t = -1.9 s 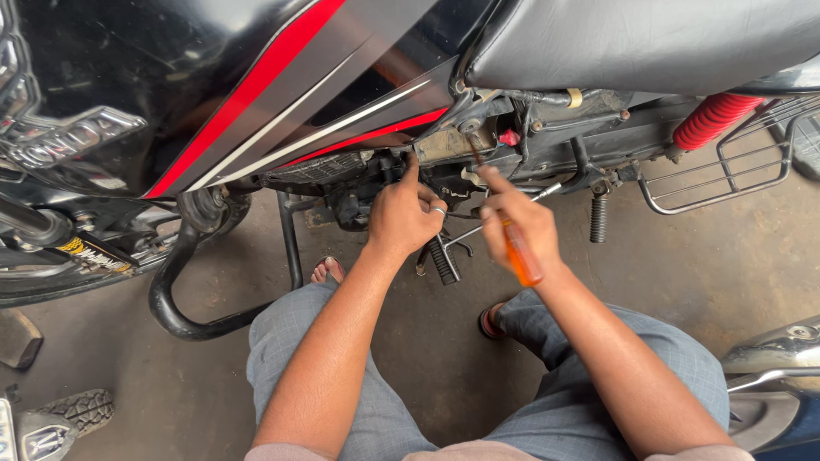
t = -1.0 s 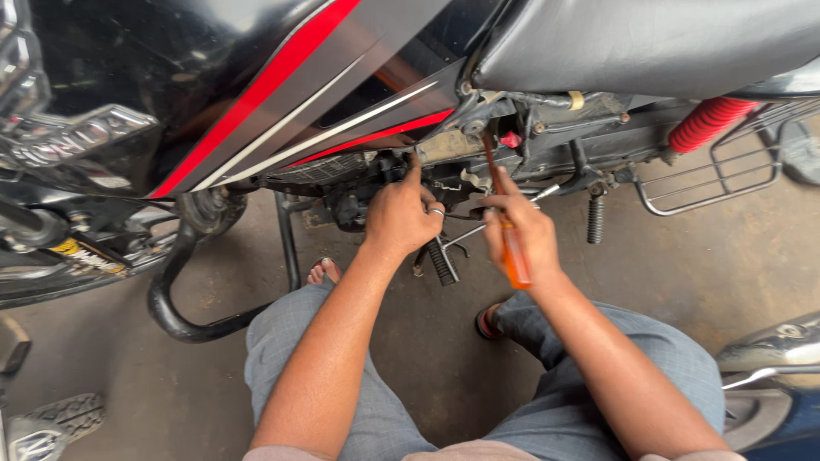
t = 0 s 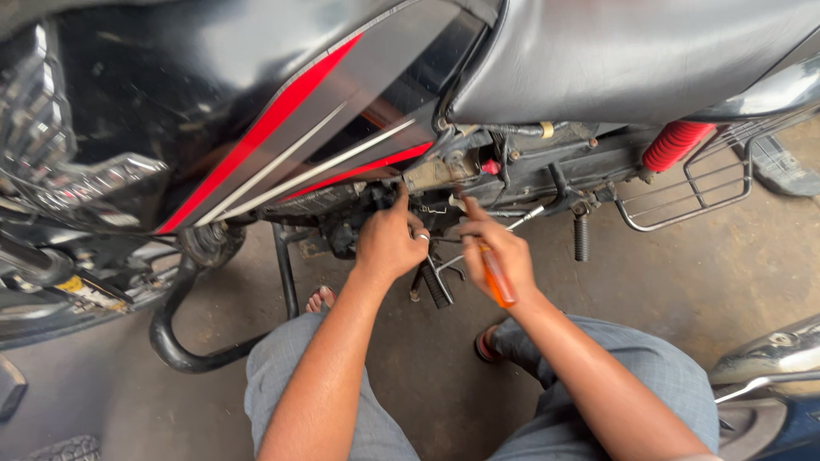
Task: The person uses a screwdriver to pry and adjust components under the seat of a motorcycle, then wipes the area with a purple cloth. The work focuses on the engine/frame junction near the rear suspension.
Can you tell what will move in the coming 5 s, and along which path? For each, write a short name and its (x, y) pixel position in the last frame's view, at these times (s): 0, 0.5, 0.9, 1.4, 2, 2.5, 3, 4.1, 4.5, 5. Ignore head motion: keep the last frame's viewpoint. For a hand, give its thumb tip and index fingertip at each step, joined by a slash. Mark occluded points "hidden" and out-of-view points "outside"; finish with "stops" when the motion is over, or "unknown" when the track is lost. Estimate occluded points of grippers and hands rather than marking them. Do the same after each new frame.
orange-handled screwdriver: (483, 247) (489, 244) (492, 247) (487, 212) (539, 215) (508, 236) (524, 224) (497, 239) (503, 221) (501, 236)
left hand: (418, 233)/(400, 183) (414, 232)/(401, 182) (415, 228)/(405, 181) (405, 220)/(390, 173) (416, 232)/(401, 184) stops
right hand: (462, 238)/(458, 228) (476, 242)/(474, 232) (485, 243)/(481, 225) (474, 223)/(476, 218) (515, 215)/(509, 213) (495, 230)/(494, 222) (515, 226)/(510, 219) (484, 227)/(481, 222) (488, 214)/(488, 208) (488, 232)/(484, 225)

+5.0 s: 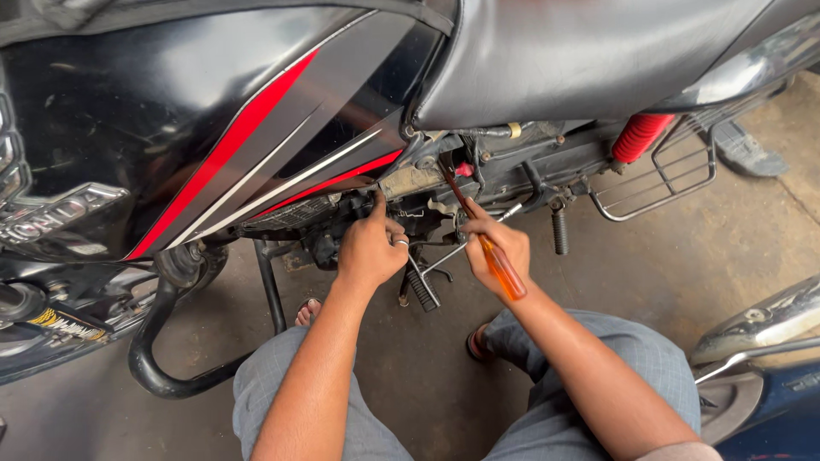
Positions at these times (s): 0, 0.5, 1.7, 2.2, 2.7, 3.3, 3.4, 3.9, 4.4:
orange-handled screwdriver: (480, 236) (494, 221) (491, 221) (489, 217) (463, 241) (492, 234) (473, 239) (486, 235) (471, 240)
right hand: (468, 233)/(463, 227) (479, 216)/(472, 211) (477, 223)/(473, 215) (476, 220)/(471, 213) (462, 250)/(455, 236) (490, 243)/(490, 240) (480, 245)/(474, 236) (486, 236)/(485, 232) (470, 251)/(466, 239)

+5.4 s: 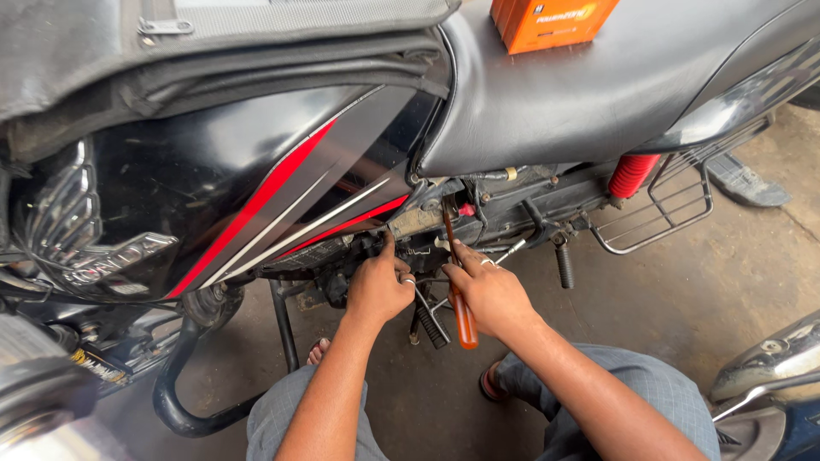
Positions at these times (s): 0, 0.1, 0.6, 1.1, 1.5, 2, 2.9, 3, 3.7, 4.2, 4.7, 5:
orange-handled screwdriver: (456, 279) (458, 278) (488, 271) (497, 263) (491, 264) (482, 273) (467, 282) (453, 284) (471, 285) (496, 273) (470, 277) (463, 275)
right hand: (455, 291)/(448, 265) (455, 292)/(452, 271) (478, 276)/(473, 265) (482, 271)/(477, 261) (479, 272)/(474, 263) (472, 273)/(468, 263) (455, 289)/(451, 276) (452, 294)/(448, 279) (462, 289)/(458, 278) (475, 268)/(475, 255) (449, 263)/(451, 263) (452, 279)/(456, 259)

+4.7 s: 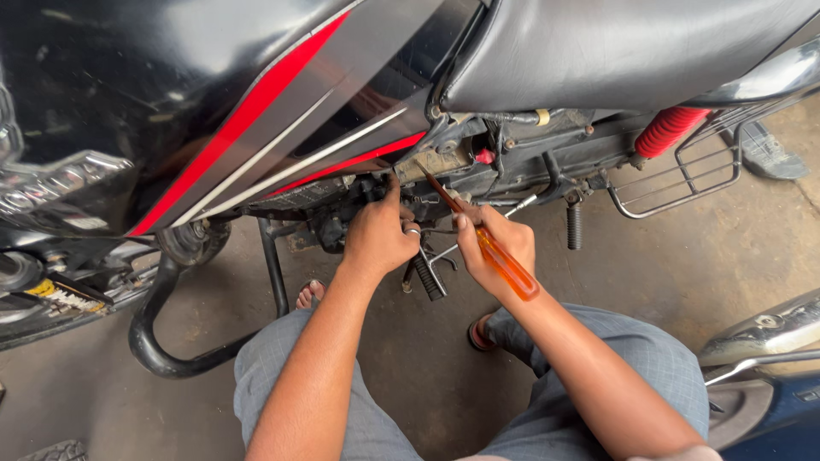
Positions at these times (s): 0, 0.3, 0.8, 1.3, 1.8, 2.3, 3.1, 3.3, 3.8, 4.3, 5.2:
orange-handled screwdriver: (478, 232) (472, 229) (493, 215) (482, 216) (486, 215) (476, 238) (453, 226) (473, 222) (454, 237) (518, 195) (487, 203)
left hand: (408, 228)/(390, 172) (406, 230)/(390, 172) (486, 356)/(488, 317) (457, 407)/(464, 386) (442, 408)/(448, 395) (396, 202)/(384, 188) (402, 203)/(382, 181) (397, 192)/(388, 181) (415, 227)/(384, 186) (418, 226)/(387, 188) (423, 215)/(386, 178)
right hand: (457, 214)/(459, 215) (459, 232)/(465, 212) (479, 218)/(482, 206) (472, 222)/(477, 210) (472, 221)/(477, 208) (460, 235)/(457, 223) (444, 224)/(445, 211) (451, 218)/(455, 208) (448, 226)/(450, 213) (487, 193)/(489, 188) (463, 201)/(468, 193)

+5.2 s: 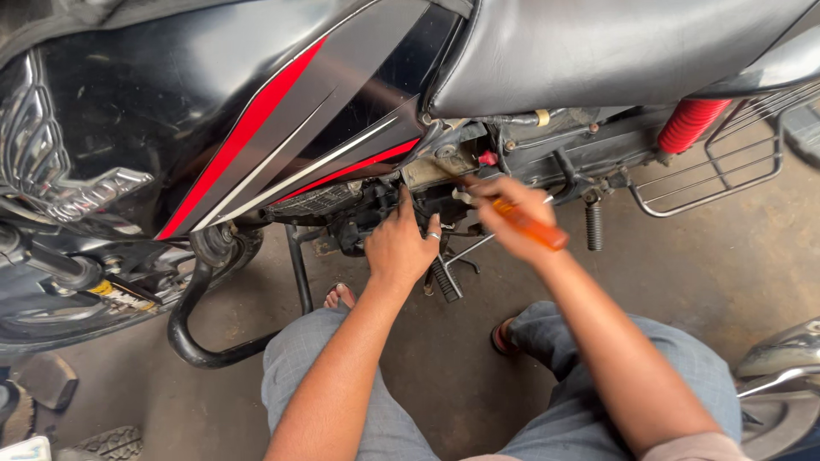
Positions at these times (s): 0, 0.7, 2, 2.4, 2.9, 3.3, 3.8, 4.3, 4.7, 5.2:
orange-handled screwdriver: (497, 205) (514, 207) (447, 248) (458, 248) (458, 246) (463, 233) (460, 232) (460, 218) (441, 239) (436, 238)
left hand: (436, 218)/(400, 184) (437, 221)/(400, 185) (433, 232)/(407, 185) (436, 223)/(407, 185) (433, 224)/(404, 187) (432, 226)/(403, 185) (429, 223)/(400, 184) (431, 222)/(402, 184) (417, 230)/(399, 184) (412, 235)/(401, 186)
right hand: (473, 203)/(477, 195) (488, 196)/(492, 190) (456, 245)/(447, 236) (455, 245)/(445, 233) (463, 247)/(447, 227) (457, 225)/(450, 196) (448, 219)/(445, 189) (456, 219)/(450, 188) (429, 229)/(425, 194) (425, 209)/(428, 176)

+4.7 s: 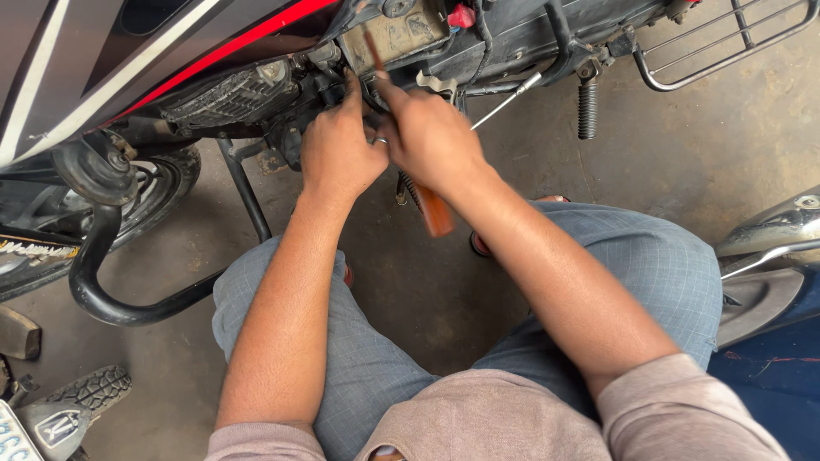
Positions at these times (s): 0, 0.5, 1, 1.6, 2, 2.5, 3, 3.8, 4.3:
orange-handled screwdriver: (407, 141) (400, 140) (423, 132) (462, 123) (463, 126) (429, 148) (449, 133) (443, 140) (445, 138)
left hand: (377, 132)/(347, 71) (372, 139)/(350, 74) (380, 122)/(348, 61) (379, 84)/(346, 67) (394, 105)/(354, 64) (384, 117)/(351, 67) (378, 130)/(350, 69) stops
right hand: (391, 129)/(382, 82) (383, 102)/(383, 56) (390, 109)/(385, 69) (432, 103)/(423, 59) (437, 105)/(435, 79) (410, 102)/(413, 78) (419, 106)/(421, 82) (430, 99)/(427, 80) (434, 94)/(433, 72)

